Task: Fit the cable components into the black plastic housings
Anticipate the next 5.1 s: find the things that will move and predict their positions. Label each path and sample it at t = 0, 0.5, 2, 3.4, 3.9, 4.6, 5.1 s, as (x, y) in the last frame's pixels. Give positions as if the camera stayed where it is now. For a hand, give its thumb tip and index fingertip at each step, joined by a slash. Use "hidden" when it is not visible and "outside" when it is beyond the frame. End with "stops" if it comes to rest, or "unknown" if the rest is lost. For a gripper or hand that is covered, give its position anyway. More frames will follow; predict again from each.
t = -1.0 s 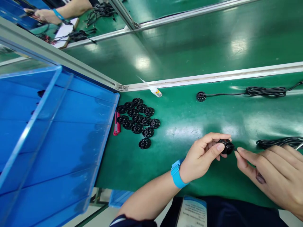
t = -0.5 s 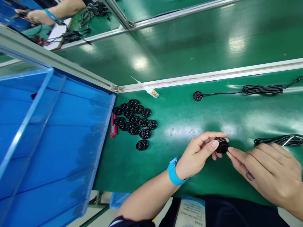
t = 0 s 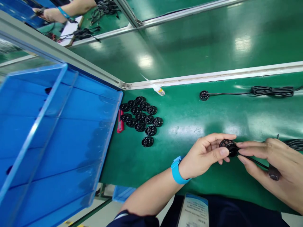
round black plastic housing with cable: (229, 148) (227, 145) (229, 140) (228, 144) (228, 144) (228, 145) (230, 147)
white glue bottle with long nozzle: (159, 90) (159, 90) (192, 91) hidden hidden (297, 108) (206, 77)
clear-handled screwdriver: (274, 171) (277, 163) (230, 116) stops
left hand: (233, 151)/(238, 139) (229, 148)/(230, 138) (237, 151)/(234, 131) (235, 149)/(233, 140) stops
right hand: (244, 156)/(239, 154) (244, 156)/(241, 151) (189, 94)/(190, 93) unknown

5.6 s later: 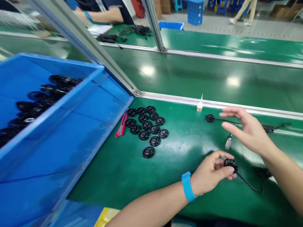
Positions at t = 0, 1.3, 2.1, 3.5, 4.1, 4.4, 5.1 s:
left hand: (240, 172)/(233, 162) (239, 175)/(232, 162) (233, 180)/(233, 165) (236, 164)/(235, 157) (240, 176)/(237, 153) (244, 182)/(237, 153) (238, 177)/(234, 155)
right hand: (221, 127)/(222, 113) (241, 176)/(241, 173) (238, 174)/(237, 174) (239, 177)/(243, 181) (238, 176)/(242, 180) (237, 176)/(241, 179) (234, 175)/(235, 168)

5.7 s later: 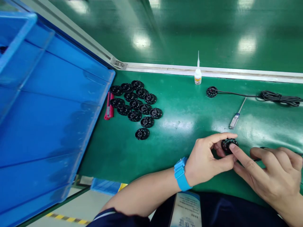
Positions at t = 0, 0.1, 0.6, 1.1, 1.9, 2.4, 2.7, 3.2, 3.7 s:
round black plastic housing with cable: (229, 146) (229, 146) (230, 149) (228, 144) (225, 141) (232, 150) stops
clear-handled screwdriver: (236, 117) (236, 117) (236, 117) (236, 117) (236, 117) (239, 126) (294, 144) (285, 162) (281, 167)
left hand: (237, 160)/(239, 138) (238, 160)/(239, 139) (238, 162)/(241, 143) (236, 156)/(236, 135) (230, 153)/(235, 136) (237, 163)/(240, 143) stops
right hand: (232, 157)/(233, 146) (232, 158)/(232, 145) (231, 160)/(231, 148) (234, 163)/(240, 144) (233, 160)/(232, 142) (245, 131)/(240, 123) (281, 144)/(289, 132) (254, 159)/(278, 161) (248, 159)/(269, 167)

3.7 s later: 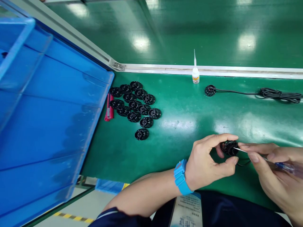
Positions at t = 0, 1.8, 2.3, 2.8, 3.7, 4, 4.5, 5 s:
clear-handled screwdriver: (280, 166) (270, 200) (274, 201) (277, 203) (283, 161) (283, 160) (284, 160) (285, 157)
right hand: (247, 157)/(268, 165) (242, 173)/(254, 178) unknown

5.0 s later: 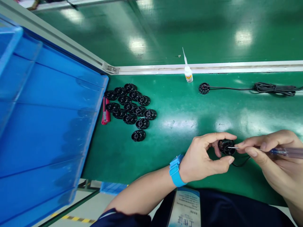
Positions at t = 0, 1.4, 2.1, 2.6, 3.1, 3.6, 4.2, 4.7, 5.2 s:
clear-handled screwdriver: (276, 151) (276, 152) (273, 154) (273, 150) (273, 152) (271, 151) (276, 157) (272, 177) (276, 172)
left hand: (235, 162)/(236, 140) (236, 164)/(237, 142) (235, 166)/(238, 144) (235, 165)/(238, 142) (234, 165)/(238, 143) (235, 163)/(237, 142) (234, 160)/(235, 139) (233, 158)/(234, 137) (231, 158)/(231, 136)
right hand: (247, 152)/(263, 153) (246, 153)/(261, 155) (245, 155)/(257, 156) (244, 151)/(260, 153) (244, 152)/(259, 155) (243, 151)/(257, 153) (245, 153)/(263, 157) (239, 163)/(254, 175) (250, 167)/(256, 165)

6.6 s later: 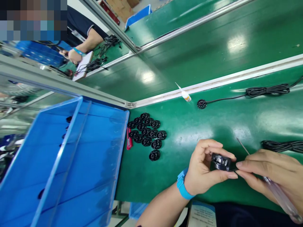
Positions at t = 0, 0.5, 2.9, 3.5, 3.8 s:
round black plastic housing with cable: (221, 162) (220, 167) (222, 172) stops
clear-handled screwdriver: (270, 183) (267, 191) (271, 193) (271, 192) (270, 191)
left hand: (242, 186)/(221, 155) (244, 190)/(234, 168) (246, 191)/(236, 177) (248, 187)/(233, 175) (246, 184)/(235, 173)
right hand: (244, 166)/(239, 170) (245, 172)/(239, 174) (246, 179)/(240, 177) (245, 180)/(239, 177) (245, 177)/(240, 175)

